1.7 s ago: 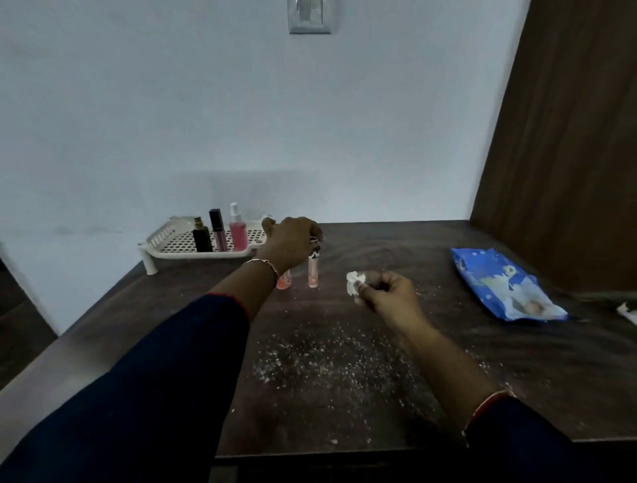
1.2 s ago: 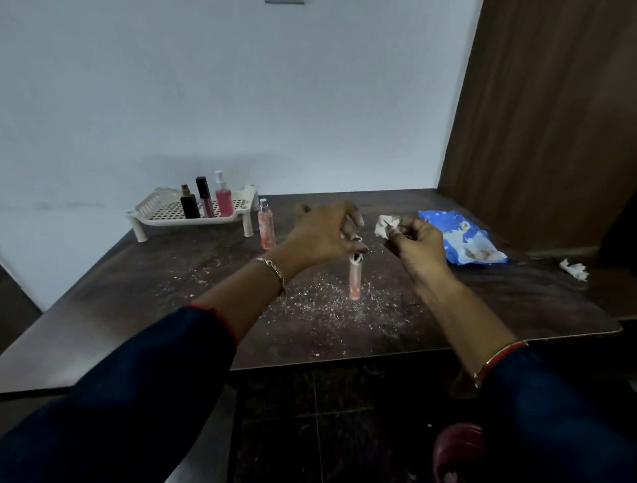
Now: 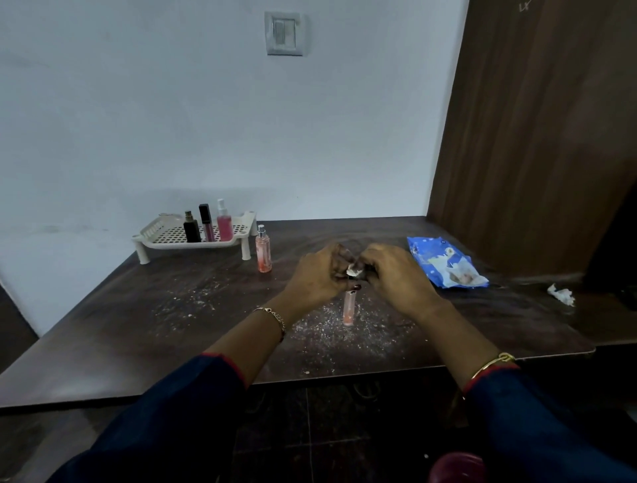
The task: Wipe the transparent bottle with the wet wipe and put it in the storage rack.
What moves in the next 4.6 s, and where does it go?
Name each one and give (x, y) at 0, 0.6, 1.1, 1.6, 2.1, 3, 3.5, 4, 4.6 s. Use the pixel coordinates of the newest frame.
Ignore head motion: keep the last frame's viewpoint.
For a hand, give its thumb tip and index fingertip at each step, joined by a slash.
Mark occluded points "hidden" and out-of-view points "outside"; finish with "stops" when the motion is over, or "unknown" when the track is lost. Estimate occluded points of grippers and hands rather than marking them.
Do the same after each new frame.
slim transparent bottle with dark cap: (350, 300) (349, 297) (349, 296) (348, 297) (341, 282) (322, 285) (326, 286) (327, 286) (321, 283)
crumpled white wet wipe: (355, 270) (355, 272) (351, 306) (349, 303) (370, 288) (323, 278) (358, 287) (362, 272) (355, 268)
left hand: (363, 284)/(353, 260) (341, 275)/(341, 276) (351, 271)/(345, 273) (358, 271)/(349, 270) (322, 281)/(315, 267) (313, 289)/(306, 271) (303, 286)/(298, 267) (315, 301)/(305, 286) (299, 286)/(292, 279)
right hand: (366, 273)/(362, 273) (363, 284)/(358, 280) (359, 313)/(352, 309) (360, 326)/(357, 320) (373, 298)/(367, 293) (335, 284)/(324, 279) (353, 298)/(352, 281) (356, 289)/(354, 266) (368, 292)/(352, 268)

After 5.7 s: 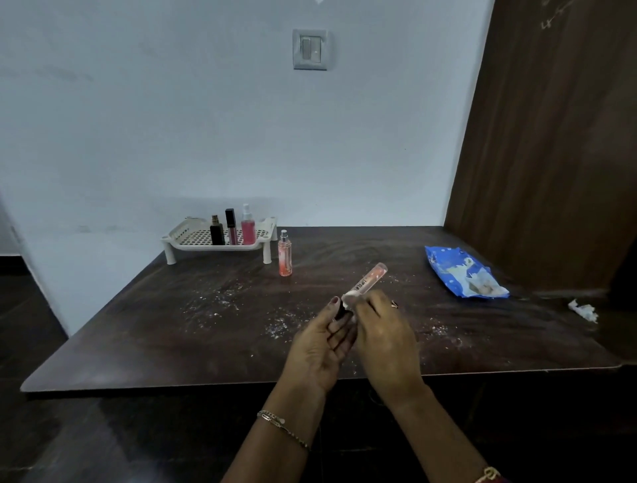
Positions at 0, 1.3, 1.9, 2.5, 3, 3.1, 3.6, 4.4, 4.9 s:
slim transparent bottle with dark cap: (361, 288) (355, 286) (355, 298) (353, 301) (349, 298) (351, 300) (352, 291) (351, 291) (349, 299)
crumpled white wet wipe: (351, 299) (350, 304) (365, 269) (353, 293) (344, 309) (339, 316) (342, 302) (353, 291) (353, 295)
left hand: (345, 303)/(350, 305) (349, 314)/(357, 318) (347, 317)/(364, 313) (347, 316)/(363, 318) (336, 307)/(349, 311) (338, 315)/(347, 317) (333, 293)/(345, 307) (336, 302)/(340, 306) (336, 305)/(339, 311)
right hand: (356, 315)/(347, 298) (355, 324)/(346, 309) (378, 285)/(364, 270) (371, 313)/(356, 294) (354, 324)/(341, 311) (350, 333)/(334, 318) (358, 325)/(344, 308) (372, 317)/(351, 292) (371, 325)/(353, 297)

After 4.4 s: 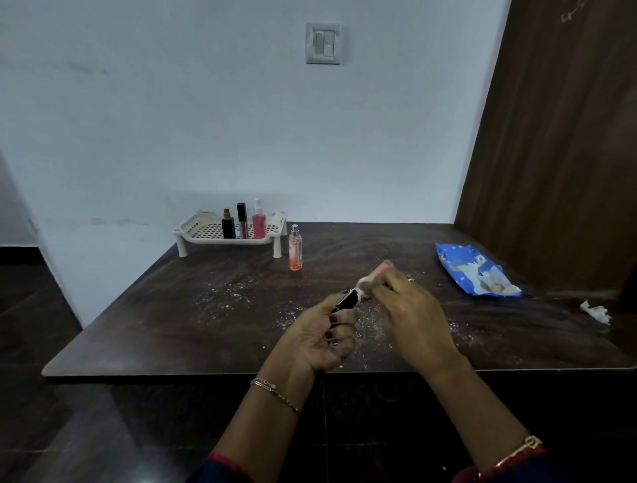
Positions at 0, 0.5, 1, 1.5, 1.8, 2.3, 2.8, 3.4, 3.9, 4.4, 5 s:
slim transparent bottle with dark cap: (363, 286) (361, 293) (354, 289) (339, 284) (294, 274) (183, 212) (199, 213) (207, 221) (209, 217) (214, 232) (214, 220)
crumpled white wet wipe: (365, 286) (365, 289) (387, 271) (372, 272) (331, 269) (262, 249) (247, 246) (240, 258) (244, 255) (268, 253) (259, 259)
left hand: (348, 296)/(352, 300) (348, 299)/(352, 305) (334, 287)/(342, 291) (321, 276)/(330, 286) (290, 268)/(288, 273) (186, 195)/(183, 204) (201, 200)/(201, 211) (211, 210)/(206, 213) (217, 211)/(190, 195) (205, 224)/(201, 212) (223, 231)/(219, 233)
right hand: (385, 311)/(364, 287) (383, 320)/(366, 291) (389, 276)/(384, 266) (366, 278)/(370, 270) (328, 272)/(332, 268) (257, 244)/(264, 246) (244, 243)/(248, 243) (235, 253)/(241, 254) (242, 251)/(245, 252) (266, 248)/(270, 250) (256, 255)/(260, 256)

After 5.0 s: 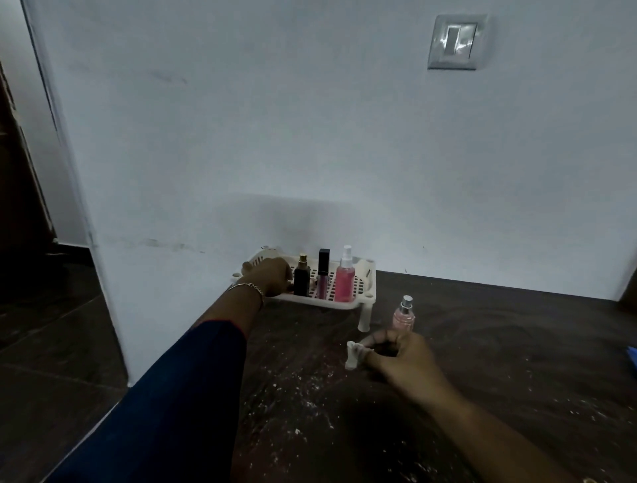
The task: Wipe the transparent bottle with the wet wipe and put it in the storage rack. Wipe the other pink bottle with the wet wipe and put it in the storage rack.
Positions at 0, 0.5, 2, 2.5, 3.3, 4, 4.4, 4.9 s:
slim transparent bottle with dark cap: (285, 269) (284, 255) (286, 267) stops
pink spray bottle with silver top: (403, 321) (403, 321) (403, 321) (403, 321) (497, 387) outside outside (599, 446)
crumpled white wet wipe: (354, 355) (340, 360) (352, 360) (405, 377) (590, 424) outside outside outside
left hand: (293, 283)/(288, 284) (271, 267)/(272, 259) (275, 281)/(266, 260) (352, 280)/(347, 272) (505, 354)/(507, 348) outside outside (597, 408)/(602, 397)
right hand: (350, 346)/(355, 348) (336, 352)/(342, 352) (353, 356)/(356, 356) (401, 369)/(411, 370) (581, 426)/(588, 410) outside outside outside

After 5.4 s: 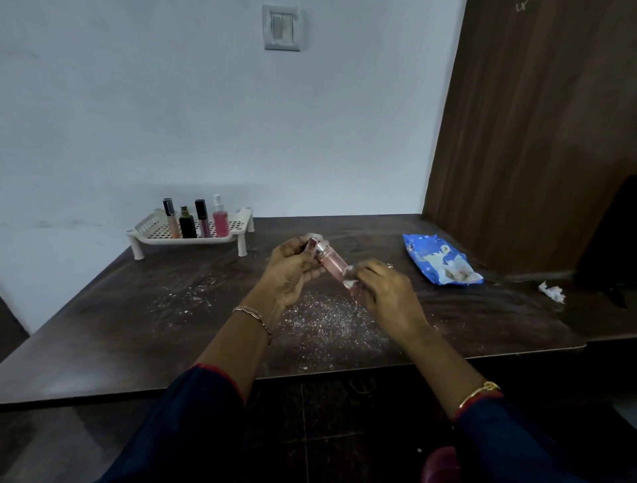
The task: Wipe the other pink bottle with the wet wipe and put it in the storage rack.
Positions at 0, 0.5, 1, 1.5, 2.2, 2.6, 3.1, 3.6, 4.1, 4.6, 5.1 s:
pink spray bottle with silver top: (333, 262) (328, 259) (338, 261) (332, 263) (328, 266) (335, 264) (327, 263) (321, 264) (327, 264) (318, 264) (304, 260)
crumpled white wet wipe: (350, 277) (350, 288) (341, 244) (345, 289) (338, 283) (335, 244) (336, 289) (328, 281) (332, 246) (323, 263) (317, 280)
left hand: (320, 248)/(325, 241) (338, 259)/(330, 240) (338, 257)/(339, 249) (328, 259)/(335, 256) (324, 260)/(331, 255) (331, 257)/(330, 248) (329, 260)/(327, 255) (317, 259)/(326, 256) (324, 258)/(332, 250) (322, 254)/(327, 251) (304, 252)/(307, 249)
right hand: (359, 290)/(348, 278) (361, 294)/(355, 283) (356, 251)/(342, 239) (362, 297)/(342, 286) (351, 287)/(337, 276) (349, 247)/(340, 239) (348, 292)/(337, 282) (341, 288)/(324, 277) (342, 249)/(331, 240) (336, 270)/(326, 257) (333, 292)/(313, 277)

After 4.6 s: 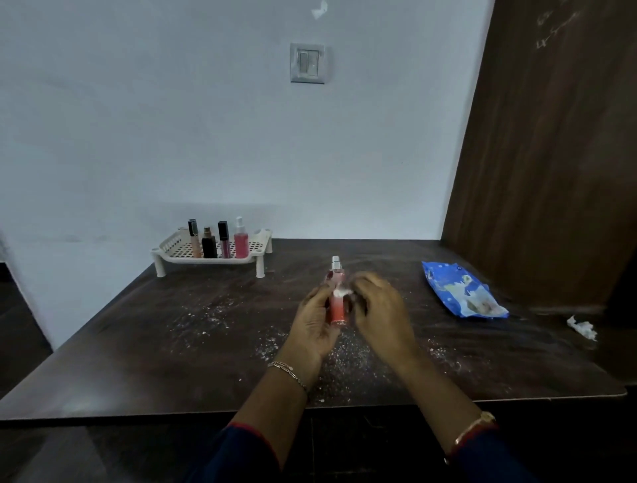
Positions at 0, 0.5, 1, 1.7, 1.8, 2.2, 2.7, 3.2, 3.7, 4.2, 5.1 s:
pink spray bottle with silver top: (337, 292) (323, 287) (323, 292) (326, 291) (317, 289) (321, 301) (315, 297) (312, 302) (300, 304) (264, 278) (168, 235)
crumpled white wet wipe: (342, 291) (336, 308) (340, 312) (332, 290) (326, 306) (322, 281) (312, 304) (314, 316) (310, 305) (296, 297) (213, 264)
left hand: (341, 282)/(346, 278) (323, 279)/(326, 276) (324, 273)/(323, 272) (331, 276)/(340, 273) (324, 278)/(329, 279) (319, 288)/(333, 282) (306, 283)/(326, 288) (312, 282)/(325, 287) (286, 284)/(309, 286) (253, 260)/(261, 265) (174, 227)/(161, 222)
right hand: (356, 299)/(345, 285) (352, 322)/(332, 306) (352, 326)/(338, 317) (341, 295)/(336, 290) (337, 315)/(327, 303) (333, 285)/(327, 278) (324, 313)/(310, 301) (325, 325)/(312, 315) (319, 313)/(315, 315) (292, 307)/(295, 300) (212, 267)/(211, 261)

